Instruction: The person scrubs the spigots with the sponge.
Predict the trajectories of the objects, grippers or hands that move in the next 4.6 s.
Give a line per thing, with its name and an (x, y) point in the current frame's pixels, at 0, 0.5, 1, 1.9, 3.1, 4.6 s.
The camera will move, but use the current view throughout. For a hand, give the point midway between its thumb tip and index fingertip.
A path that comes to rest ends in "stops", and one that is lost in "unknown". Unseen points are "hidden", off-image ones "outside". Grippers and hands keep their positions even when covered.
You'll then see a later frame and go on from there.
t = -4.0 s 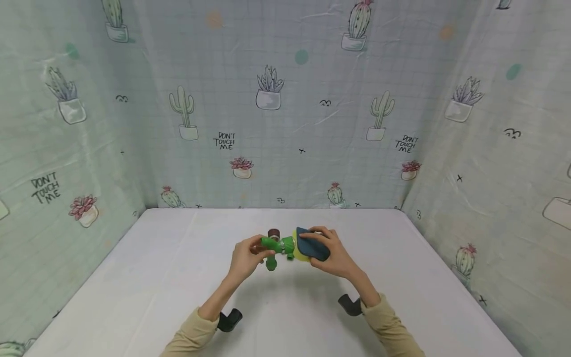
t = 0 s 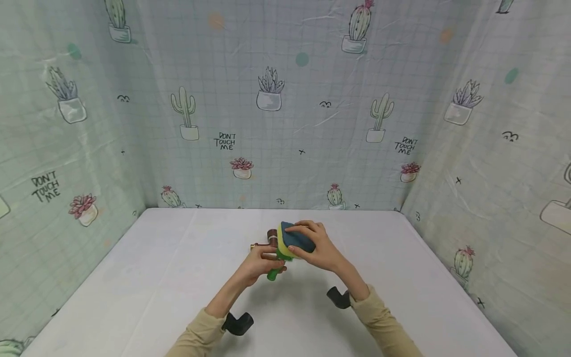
green plastic spigot: (277, 260) (285, 257) (281, 258) (276, 260) (274, 271) (272, 273)
blue and yellow sponge: (295, 239) (306, 238) (299, 240) (307, 243) (338, 249) (347, 253)
left hand: (283, 259) (281, 258) (280, 255) (267, 253) (266, 265) (245, 253)
right hand: (286, 242) (295, 238) (287, 245) (298, 247) (333, 249) (341, 252)

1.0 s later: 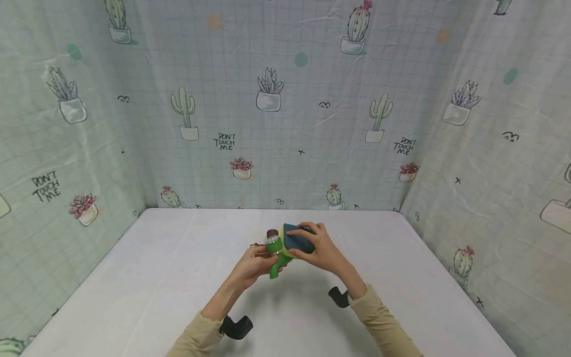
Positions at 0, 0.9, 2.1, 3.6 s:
green plastic spigot: (280, 258) (275, 259) (274, 270) (271, 272)
blue and yellow sponge: (298, 240) (307, 242) (337, 249) (346, 253)
left hand: (279, 254) (266, 253) (265, 265) (244, 253)
right hand: (287, 244) (297, 246) (332, 249) (340, 252)

